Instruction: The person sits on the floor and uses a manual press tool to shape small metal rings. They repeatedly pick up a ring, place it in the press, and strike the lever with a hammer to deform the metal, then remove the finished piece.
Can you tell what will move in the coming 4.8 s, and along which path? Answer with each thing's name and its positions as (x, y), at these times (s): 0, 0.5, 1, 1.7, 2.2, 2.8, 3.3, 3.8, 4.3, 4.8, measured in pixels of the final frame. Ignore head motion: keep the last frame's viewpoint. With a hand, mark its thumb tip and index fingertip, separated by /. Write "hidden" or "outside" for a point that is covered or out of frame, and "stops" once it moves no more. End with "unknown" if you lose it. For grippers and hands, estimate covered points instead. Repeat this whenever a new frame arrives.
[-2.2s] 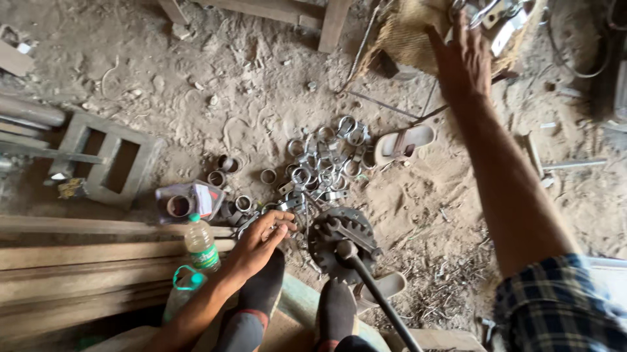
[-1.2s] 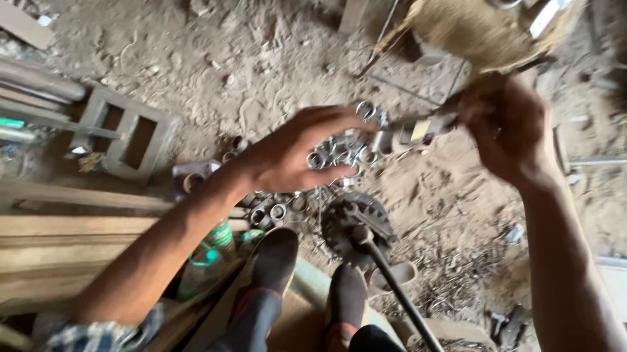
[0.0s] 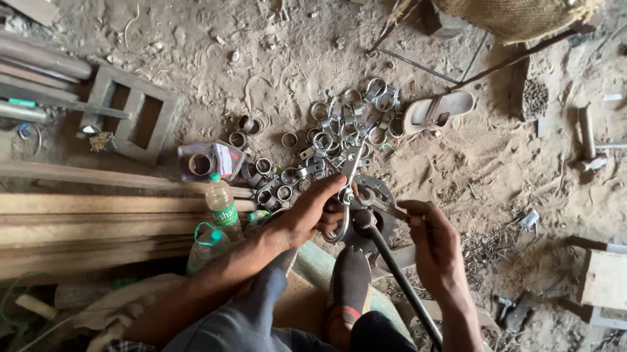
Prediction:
steel ring clamp with flat bracket: (344, 198) (348, 202) (316, 200) (293, 204) (287, 212) (294, 218) (305, 202) (319, 180) (330, 194) (346, 209)
small steel wrench: (386, 207) (378, 212) (364, 212) (322, 216) (324, 227) (329, 236) (346, 221) (368, 201) (373, 202) (377, 202)
left hand: (340, 179)/(353, 196) (337, 182)/(353, 199) (308, 181)/(319, 203) (302, 183)/(305, 204) (302, 186)/(306, 205) (299, 204)/(308, 194) (315, 235)/(317, 244) (322, 191)/(319, 183) (322, 213)/(340, 192) (335, 208)/(342, 179)
right hand: (417, 216)/(401, 208) (404, 218)/(383, 209) (397, 227)/(367, 208) (334, 230)/(339, 224) (340, 237)/(346, 228) (343, 248)/(362, 246) (458, 274)/(440, 301) (372, 209)/(367, 198) (389, 235)/(386, 199) (392, 224)/(381, 194)

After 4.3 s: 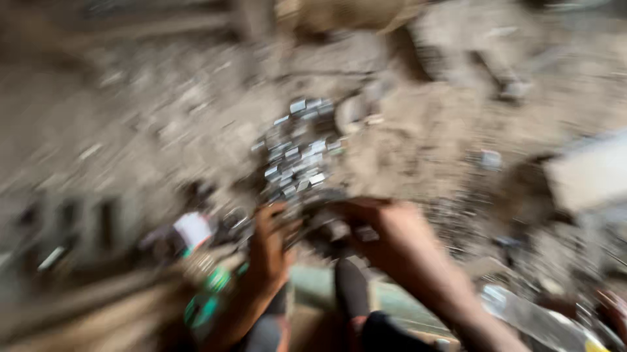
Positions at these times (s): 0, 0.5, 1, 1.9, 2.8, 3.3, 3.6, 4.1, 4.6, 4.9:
steel ring clamp with flat bracket: (290, 221) (306, 229) (286, 239) (247, 200) (278, 227) (277, 214) (294, 232) (268, 225) (252, 221) (268, 225)
small steel wrench: (316, 217) (320, 215) (287, 225) (291, 214) (308, 222) (327, 228) (317, 228) (305, 236) (285, 232) (297, 233)
left hand: (291, 241)/(296, 216) (298, 232)/(289, 206) (287, 231)/(271, 212) (251, 201)/(264, 201) (257, 201)/(263, 227) (293, 222)/(287, 210) (298, 229)/(287, 212) (261, 227)/(270, 218) (242, 222)/(261, 221) (265, 234)/(273, 224)
right hand: (344, 239)/(328, 208) (340, 229)/(321, 206) (315, 237)/(297, 225) (311, 227)/(302, 211) (331, 234)/(319, 221) (343, 234)/(323, 224) (342, 239)/(322, 227) (329, 257)/(314, 234) (313, 248)/(298, 228) (324, 242)/(318, 200)

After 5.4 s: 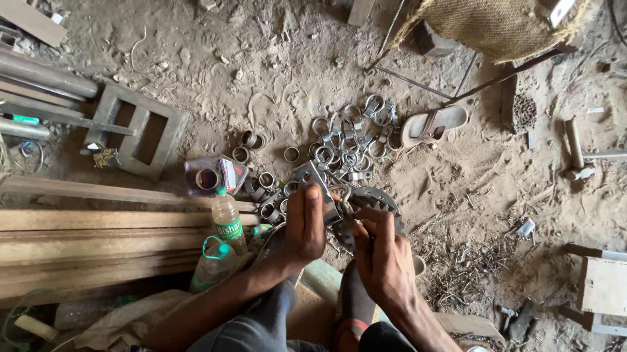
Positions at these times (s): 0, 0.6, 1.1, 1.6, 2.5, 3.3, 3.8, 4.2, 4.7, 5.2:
steel ring clamp with flat bracket: (321, 194) (351, 223) (366, 257) (357, 309) (343, 198) (349, 258) (340, 271) (346, 235) (341, 216) (349, 207)
small steel wrench: (352, 214) (375, 234) (388, 262) (402, 308) (368, 224) (392, 262) (364, 285) (370, 244) (385, 219) (383, 221)
left hand: (310, 195)/(322, 193) (340, 194)/(357, 222) (365, 223)/(380, 246) (383, 287)/(372, 310) (337, 181)/(337, 201) (366, 232)/(345, 261) (361, 260)/(348, 271) (350, 217)/(350, 214) (344, 201)/(340, 210) (347, 211)/(351, 196)
right hand: (358, 227)/(365, 213) (375, 263)/(385, 233) (388, 328)/(386, 252) outside/(391, 293) (378, 239)/(371, 231) (402, 270)/(382, 260) (397, 297)/(365, 287) (395, 270)/(372, 248) (404, 239)/(390, 217) (389, 236)/(398, 219)

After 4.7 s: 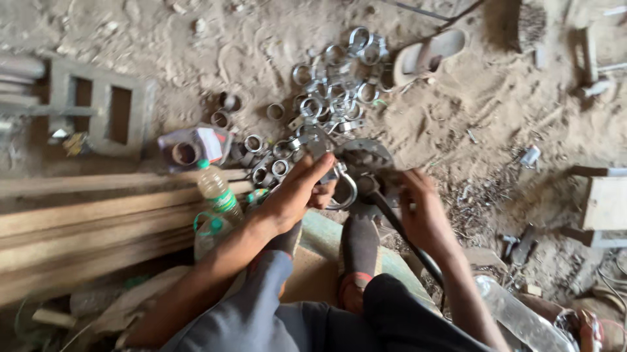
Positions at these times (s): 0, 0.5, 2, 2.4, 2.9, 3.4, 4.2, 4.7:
steel ring clamp with flat bracket: (329, 174) (337, 163) (319, 145) (315, 140) (329, 160) (351, 179) (313, 158) (313, 158)
small steel wrench: (377, 171) (376, 173) (365, 166) (368, 168) (385, 160) (370, 165) (343, 179) (358, 191)
left hand: (329, 158)/(328, 168) (334, 168)/(339, 151) (320, 158)/(326, 155) (325, 154)/(337, 144) (338, 170)/(332, 144) (344, 188)/(340, 160) (322, 170)/(332, 145) (309, 163)/(343, 151)
right hand: (400, 189)/(383, 169) (383, 188)/(392, 169) (377, 192)/(387, 169) (386, 191)/(391, 184) (422, 169)/(421, 160) (385, 170)/(384, 154) (349, 213)/(345, 209) (362, 235)/(363, 217)

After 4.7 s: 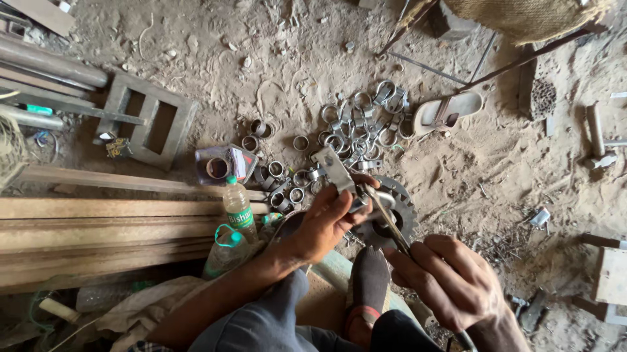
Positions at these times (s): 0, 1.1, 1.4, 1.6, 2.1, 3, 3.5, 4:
steel ring clamp with flat bracket: (347, 188) (355, 196) (357, 199) (359, 209) (365, 242) (356, 208) (367, 205) (382, 211)
small steel wrench: (389, 221) (387, 201) (392, 214) (390, 220) (410, 236) (398, 215) (401, 210) hidden
left hand: (344, 191)/(373, 185) (336, 176)/(373, 179) (341, 181)/(374, 187) (346, 184)/(358, 212) (361, 218)/(389, 240) (368, 219)/(367, 219) (377, 230)/(378, 213) (373, 235)/(370, 200)
right hand: (388, 263)/(393, 245) (411, 239)/(413, 222) (418, 234)/(409, 218) (416, 236)/(404, 221) (457, 245)/(425, 226) (407, 238)/(410, 229) (405, 228)/(407, 210) (399, 244)/(380, 220)

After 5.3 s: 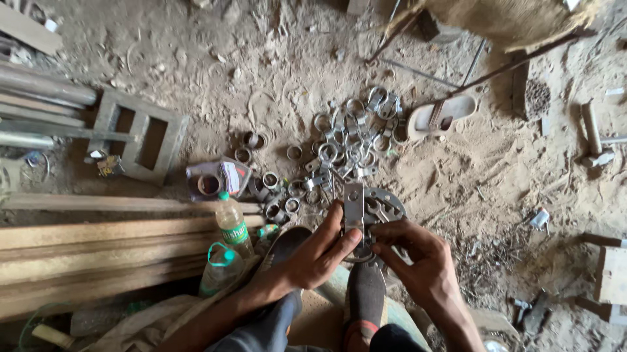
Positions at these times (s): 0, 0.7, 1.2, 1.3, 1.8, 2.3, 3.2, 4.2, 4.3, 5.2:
steel ring clamp with flat bracket: (356, 223) (359, 216) (359, 218) (358, 217) (360, 220) (361, 220) (348, 207) (304, 186) (301, 182) (288, 195)
small steel wrench: (382, 214) (382, 214) (382, 214) (382, 214) (382, 214) (382, 214) (399, 220) (382, 224) stops
left hand: (357, 229)/(366, 198) (358, 226)/(369, 204) (357, 226)/(368, 203) (357, 225)/(369, 197) (358, 224)/(371, 212) (357, 221)/(371, 202) (350, 214)/(359, 201) (304, 173)/(311, 170) (301, 176)/(306, 171) (300, 169)/(300, 167)
right hand: (376, 248)/(374, 230) (384, 243)/(383, 232) (378, 245)/(378, 234) (377, 246)/(376, 235) (377, 248)/(377, 232) (385, 244)/(385, 229) (400, 230)/(393, 223) (412, 289)/(400, 273) (423, 316)/(411, 300) (386, 342)/(367, 335)

